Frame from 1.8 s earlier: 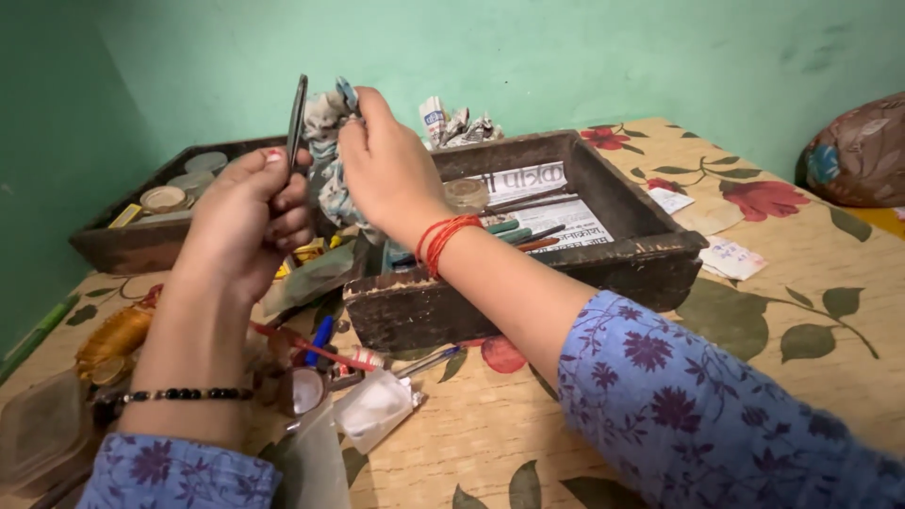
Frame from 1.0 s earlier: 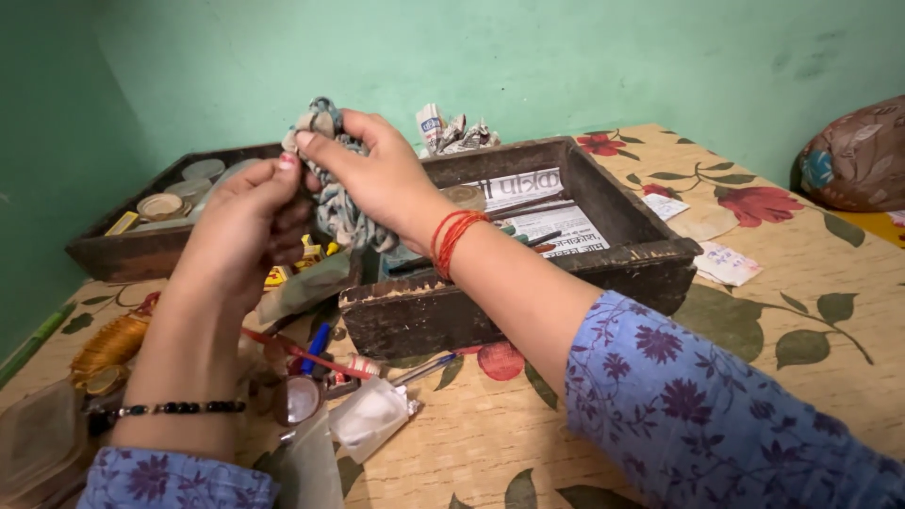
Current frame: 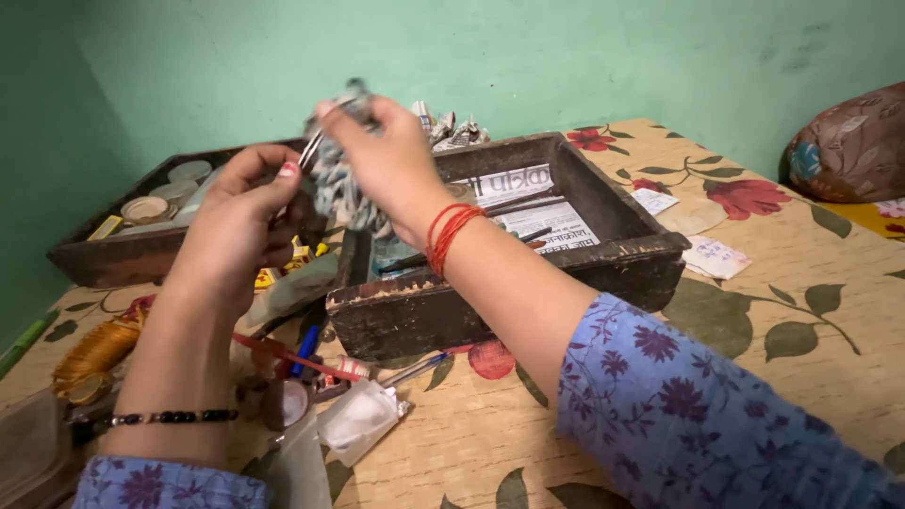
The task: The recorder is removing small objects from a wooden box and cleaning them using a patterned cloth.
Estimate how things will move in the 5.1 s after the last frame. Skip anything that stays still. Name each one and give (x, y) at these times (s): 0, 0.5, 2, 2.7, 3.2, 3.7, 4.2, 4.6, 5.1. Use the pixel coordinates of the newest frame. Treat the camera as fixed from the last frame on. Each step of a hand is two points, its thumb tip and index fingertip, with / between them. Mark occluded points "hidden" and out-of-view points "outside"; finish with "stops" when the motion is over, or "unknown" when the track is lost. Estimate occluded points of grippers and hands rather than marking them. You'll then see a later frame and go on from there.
patterned cloth: (339, 173) (325, 196) (324, 191) (317, 201) (329, 205) (342, 187) (340, 186) (339, 187) (343, 180)
silver tweezers: (312, 146) (294, 133) (229, 150) (236, 143) (235, 146) (268, 148) (264, 167) (270, 168) (274, 169)
left hand: (294, 172)/(298, 167) (277, 160)/(281, 167) (220, 138)/(228, 141) (245, 141)/(241, 147) (245, 137)/(235, 149) (225, 137)/(224, 133) (186, 152)/(202, 158) (230, 156)/(227, 161) (234, 159)/(226, 157)
right hand: (320, 107)/(326, 122) (285, 149)/(290, 152) (277, 173)/(323, 196) (293, 179)/(302, 171) (328, 168)/(303, 168) (312, 188)/(317, 178) (323, 187)/(326, 189) (324, 189)/(328, 189) (306, 170)/(320, 179)

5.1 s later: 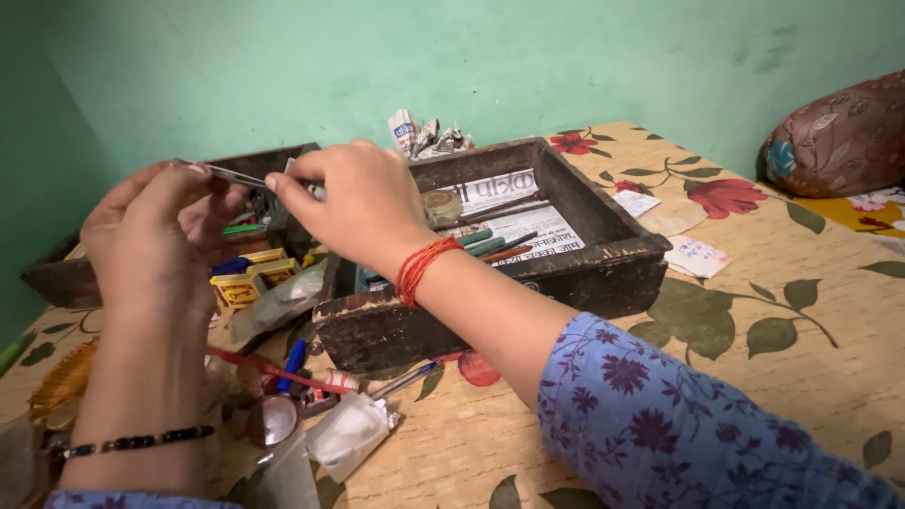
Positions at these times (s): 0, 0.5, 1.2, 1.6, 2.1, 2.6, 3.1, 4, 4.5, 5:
patterned cloth: (311, 187) (279, 199) (542, 173) (592, 190) (594, 195) (600, 194) (610, 195) stops
silver tweezers: (238, 177) (242, 175) (371, 168) (441, 223) (462, 236) (468, 237) (450, 240) (440, 239) (448, 239) (449, 238)
left hand: (195, 167)/(186, 166) (176, 164)/(181, 168) (326, 170)/(321, 168) (397, 236)/(385, 234) (425, 250)/(398, 211) (426, 263)/(423, 247) (415, 268)/(409, 252) (397, 257)/(398, 249) (402, 263)/(428, 243) (404, 262)/(426, 242)
right hand: (270, 177)/(287, 186) (271, 191)/(284, 188) (405, 178)/(413, 178) (470, 225)/(475, 216) (482, 239)/(484, 226) (493, 228)/(500, 211) (496, 182)/(510, 177) (502, 176)/(518, 174) stops

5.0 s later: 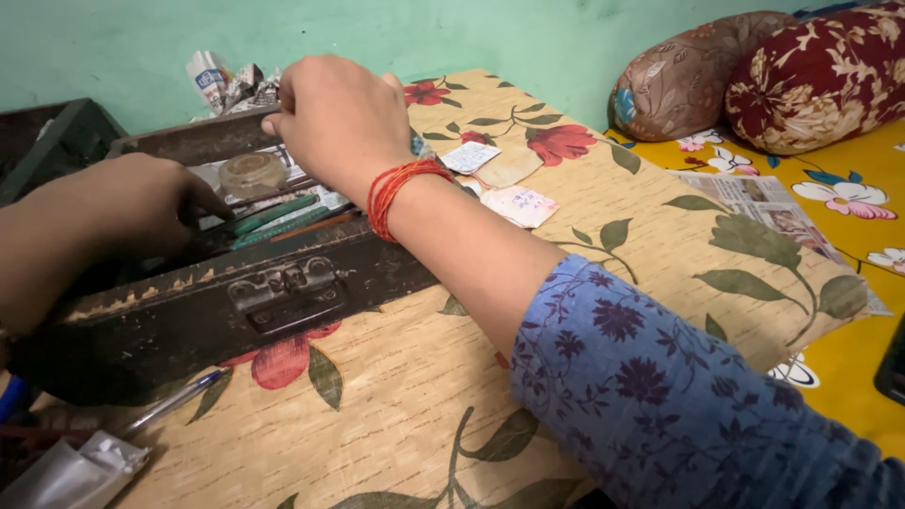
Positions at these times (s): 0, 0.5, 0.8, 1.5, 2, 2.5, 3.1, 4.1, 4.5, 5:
patterned cloth: (419, 144) (420, 142) (424, 144) (270, 153) (117, 162) outside outside outside outside outside
silver tweezers: (243, 209) (239, 209) (214, 218) (214, 218) (214, 218) hidden hidden hidden hidden hidden
left hand: (188, 245)/(223, 217) (179, 231)/(220, 212) (207, 249)/(223, 221) (181, 208)/(199, 175) (30, 170)/(62, 86) outside outside outside outside outside
right hand: (268, 122)/(294, 119) (263, 120)/(289, 115) (264, 120)/(293, 117) (247, 112)/(273, 113) outside/(47, 65) outside outside outside outside outside

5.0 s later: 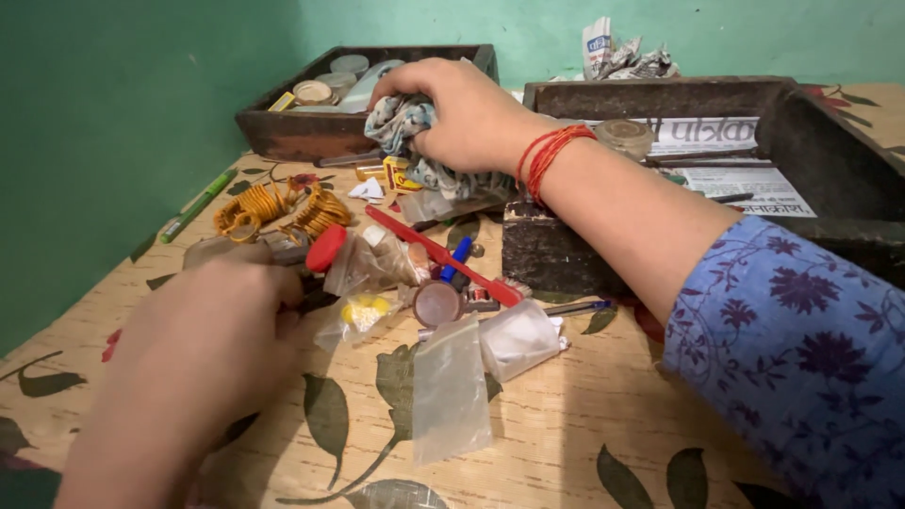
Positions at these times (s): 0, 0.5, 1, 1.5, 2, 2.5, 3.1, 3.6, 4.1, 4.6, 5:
patterned cloth: (412, 141) (412, 159) (416, 172) (413, 151) (430, 105) (431, 112) (437, 81) (422, 117) (416, 82) (385, 72) (378, 74)
dark rusty tweezers: (287, 256) (308, 246) (306, 244) (317, 192) (342, 118) (381, 82) (401, 130) (391, 149) (394, 148) (373, 149) (362, 146)
red round lid: (325, 249) (350, 236) (393, 201) (471, 315) stops
left hand: (295, 332)/(281, 323) (284, 294)/(289, 263) (282, 250)/(270, 235) (300, 208)/(298, 192) (330, 91)/(341, 95) (377, 75)/(379, 70) (403, 112)/(400, 102) (392, 120)/(403, 110) (382, 106)/(396, 106) (358, 111)/(374, 100) (355, 113)/(372, 105)
right hand: (414, 138)/(376, 99) (411, 160)/(369, 127) (416, 172)/(372, 143) (408, 158)/(378, 108) (409, 60)/(391, 12) (401, 55)/(400, 39) (418, 7)/(412, 6) (399, 105)/(381, 69) (397, 87)/(384, 36) (417, 83)/(367, 32) (410, 92)/(363, 48)

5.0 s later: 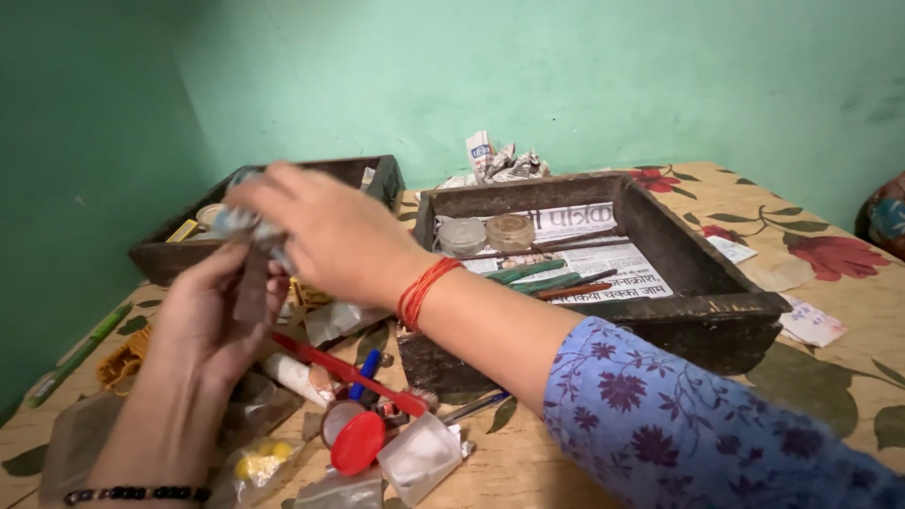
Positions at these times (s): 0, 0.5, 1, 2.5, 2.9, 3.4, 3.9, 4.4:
patterned cloth: (252, 219) (272, 215) (321, 194) (313, 199) (308, 277) (317, 270) (312, 282) (324, 280)
dark rusty tweezers: (254, 271) (264, 272) (292, 255) (276, 227) (230, 223) (246, 236) (234, 227) (234, 242)
left hand: (242, 245)/(262, 234) (254, 237)/(272, 236) (277, 245)/(290, 240) (272, 249)/(255, 243) (237, 240)/(242, 233) (238, 243)/(247, 233) (234, 244)/(244, 230) (205, 227)/(218, 225)
right hand: (287, 230)/(233, 200) (274, 233)/(262, 181) (332, 190)/(322, 144) (319, 188)/(307, 154) (277, 243)/(255, 220) (289, 212)/(270, 208) (264, 250)/(259, 211) (266, 266)/(289, 234)

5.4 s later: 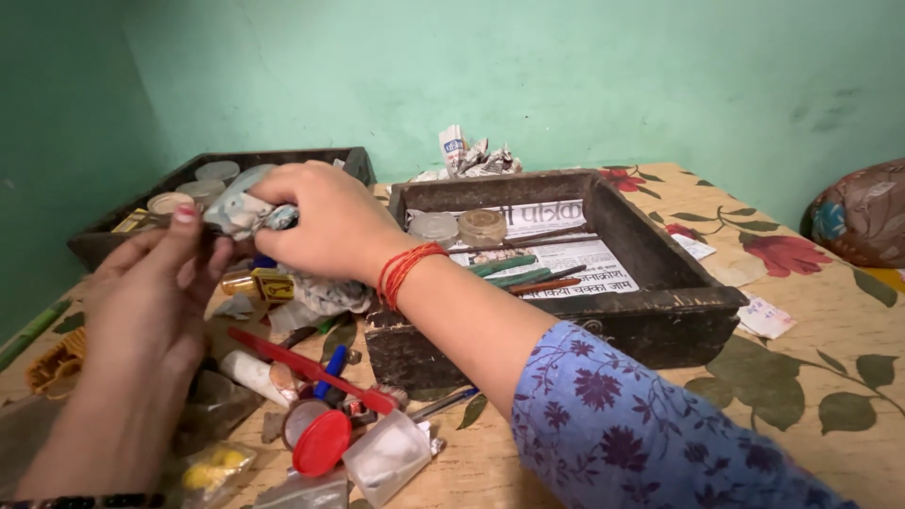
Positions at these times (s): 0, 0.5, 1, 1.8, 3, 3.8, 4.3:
patterned cloth: (290, 262) (307, 282) (324, 282) stops
dark rusty tweezers: (191, 223) (179, 216) (216, 223) (340, 176) (482, 257) (470, 252) (471, 255)
left hand: (183, 210)/(185, 229) (118, 206)/(126, 243) (200, 215)/(197, 225) (328, 172)/(312, 166) (463, 267)/(466, 250) (442, 250)/(459, 240) (458, 267)/(463, 248)
right hand: (257, 237)/(249, 211) (267, 255)/(274, 205) (254, 239)/(258, 205) (368, 184)/(362, 171) (511, 261)/(502, 251) (514, 243)/(506, 240) (517, 248)/(507, 235)

